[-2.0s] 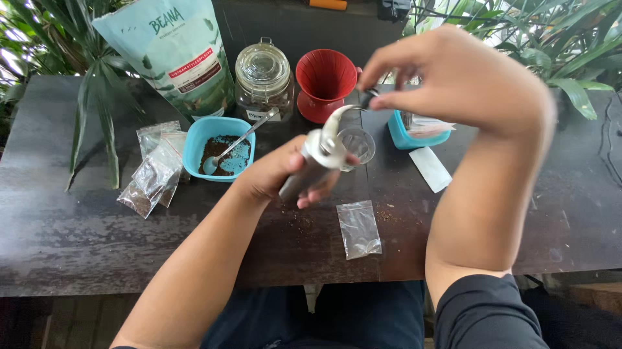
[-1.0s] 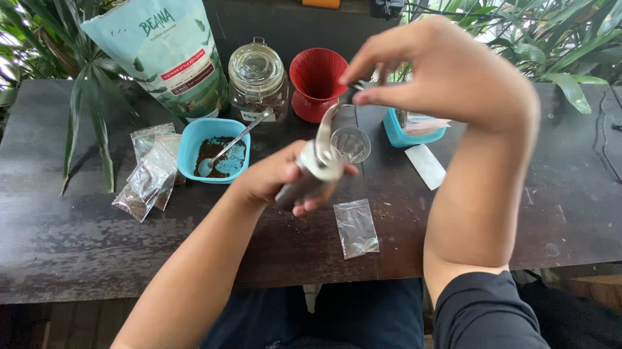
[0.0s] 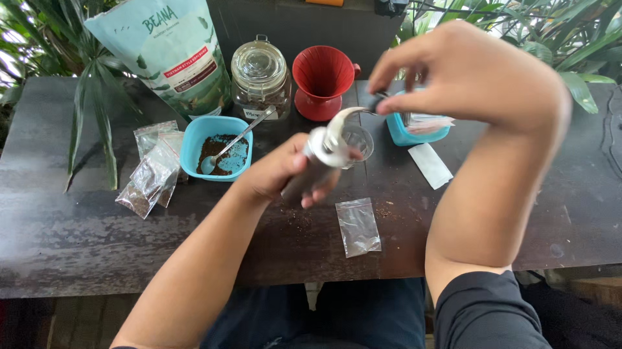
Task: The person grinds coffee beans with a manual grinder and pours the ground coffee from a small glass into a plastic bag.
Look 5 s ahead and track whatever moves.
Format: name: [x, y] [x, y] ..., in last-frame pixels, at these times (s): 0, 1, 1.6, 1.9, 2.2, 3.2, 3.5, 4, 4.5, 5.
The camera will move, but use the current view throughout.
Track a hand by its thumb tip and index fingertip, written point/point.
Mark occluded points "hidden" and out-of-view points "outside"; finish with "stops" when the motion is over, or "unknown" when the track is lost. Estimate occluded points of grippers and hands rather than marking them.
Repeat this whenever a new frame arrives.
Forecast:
steel grinder body: [321, 156] [344, 190] [330, 148] [332, 161] [333, 173] [344, 193] [298, 138] [304, 148] [312, 158] [302, 111]
metal crank handle with black knob: [349, 111] [347, 135] [371, 167] [351, 144] [333, 122] [311, 143] [330, 106] [330, 107] [330, 108] [347, 89]
steel grinder catch cup: [296, 185] [313, 207] [305, 184] [305, 191] [305, 198] [307, 212] [286, 179] [286, 183] [287, 188] [298, 156]
left hand: [306, 161]/[360, 158] [326, 198]/[377, 200] [320, 150]/[357, 165] [318, 211]/[333, 220] [316, 175]/[364, 188] [326, 197]/[375, 208] [273, 139]/[339, 142] [341, 187]/[363, 196] [290, 164]/[349, 171] [298, 116]/[328, 100]
right hand: [383, 112]/[376, 99] [355, 117]/[346, 101] [402, 252]/[385, 219] [292, 199]/[280, 202] [345, 97]/[330, 86] [316, 118]/[302, 104] [395, 128]/[381, 113] [312, 223]/[290, 215] [368, 104]/[359, 95] [384, 118]/[386, 111]

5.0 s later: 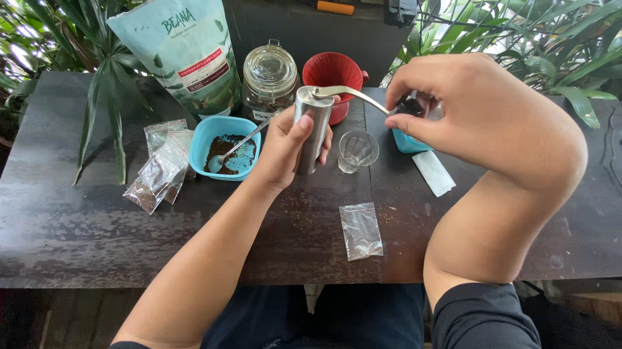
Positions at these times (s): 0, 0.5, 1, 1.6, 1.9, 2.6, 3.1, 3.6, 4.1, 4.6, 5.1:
steel grinder body: [312, 114] [310, 119] [315, 126] [327, 135] [328, 134] [343, 152] [350, 145] [351, 154] [342, 147] [352, 140] [340, 130]
metal crank handle with black knob: [361, 95] [358, 89] [393, 95] [400, 192] [389, 200] [399, 211] [410, 226] stops
steel grinder catch cup: [306, 158] [299, 145] [303, 150] [313, 159] [326, 174] [342, 186] [351, 180] [351, 191] [349, 184] [344, 172] [339, 167]
left hand: [309, 119]/[337, 105] [325, 138]/[313, 109] [327, 143]/[316, 115] [342, 147]/[329, 124] [338, 140]/[342, 129] [349, 172]/[376, 143] [365, 164]/[370, 131] [364, 173]/[375, 151] [357, 161]/[362, 130] [354, 157]/[354, 130] [347, 151]/[343, 116]
right hand: [392, 124]/[395, 118] [398, 98]/[395, 96] [432, 106]/[439, 105] [409, 213]/[412, 208] [395, 209]/[404, 208] [315, 202]/[323, 193] [321, 175]/[332, 161] [326, 190]/[337, 179] [320, 178]/[326, 162] [326, 176]/[335, 141] [318, 178]/[334, 168]

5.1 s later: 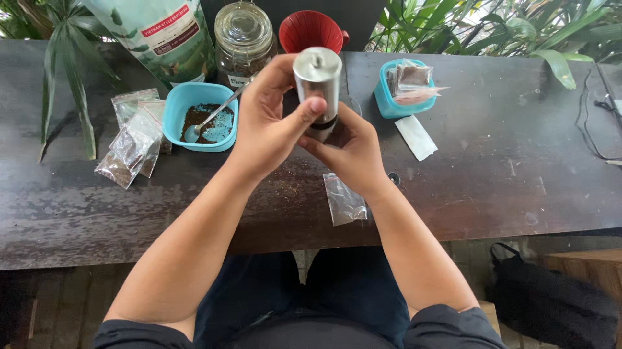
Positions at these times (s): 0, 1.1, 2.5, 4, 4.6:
steel grinder body: [317, 80] [308, 82] [312, 95] [302, 140] [302, 140]
steel grinder catch cup: [320, 127] [325, 127] [388, 97] [403, 93] [404, 108]
small clear zip bag: [345, 200] [345, 200] [345, 200] [361, 203] [369, 151]
left hand: [324, 101]/[320, 66] [317, 91]/[307, 72] [324, 105]/[310, 73] [336, 182]/[333, 178] [328, 134]/[327, 128]
right hand: [299, 139]/[315, 128] [304, 143]/[320, 116] [360, 101]/[384, 91] [377, 97]/[398, 89] [374, 107]/[383, 101]

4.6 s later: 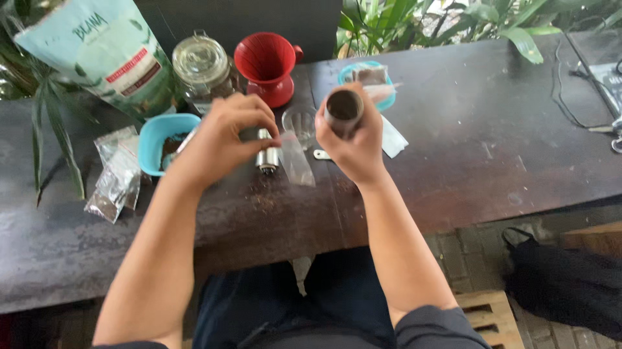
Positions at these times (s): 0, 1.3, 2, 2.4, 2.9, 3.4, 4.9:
steel grinder catch cup: [343, 112] [311, 143] [310, 145] [312, 148] [309, 149] [308, 148] [330, 129]
small clear zip bag: [295, 160] [272, 170] [262, 147] [265, 144] [253, 142] [251, 141] [241, 130]
left hand: [279, 147]/[276, 142] [269, 133]/[278, 116] [274, 133]/[292, 134] [280, 153]/[287, 118] [285, 157]/[275, 106] [285, 152]/[270, 103] [285, 143]/[268, 97]
right hand: [316, 116]/[321, 109] [282, 153]/[291, 141] [275, 144]/[289, 137] [276, 148]/[287, 141] [278, 146]/[288, 141] [281, 144]/[289, 140] [301, 121]/[312, 118]

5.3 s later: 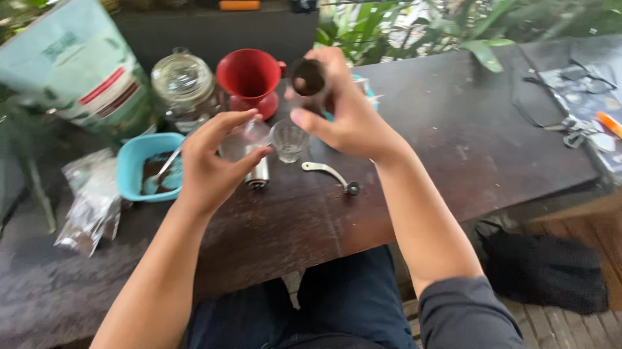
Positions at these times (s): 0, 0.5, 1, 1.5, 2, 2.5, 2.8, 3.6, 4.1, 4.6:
steel grinder catch cup: [310, 84] [300, 93] [298, 103] [285, 123] [281, 119] [276, 118] stops
left hand: [271, 146]/[259, 115] [270, 149]/[242, 102] [275, 156]/[247, 109] stops
right hand: [294, 112]/[304, 64] [295, 112]/[296, 81] [294, 123]/[295, 88] [288, 141]/[277, 110] [293, 129]/[270, 106] [284, 120]/[267, 107] stops

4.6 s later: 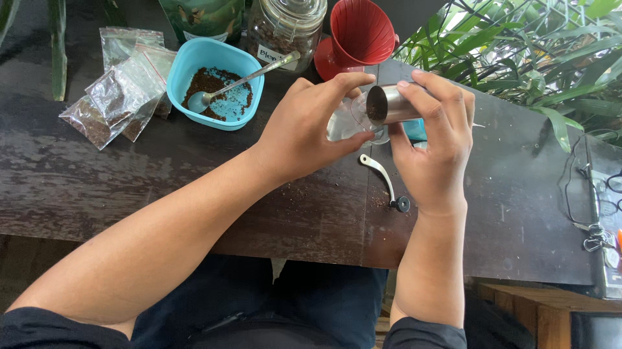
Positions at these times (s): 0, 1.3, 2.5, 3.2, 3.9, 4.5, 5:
right hand: [394, 105]/[403, 86] [402, 104]/[400, 89] stops

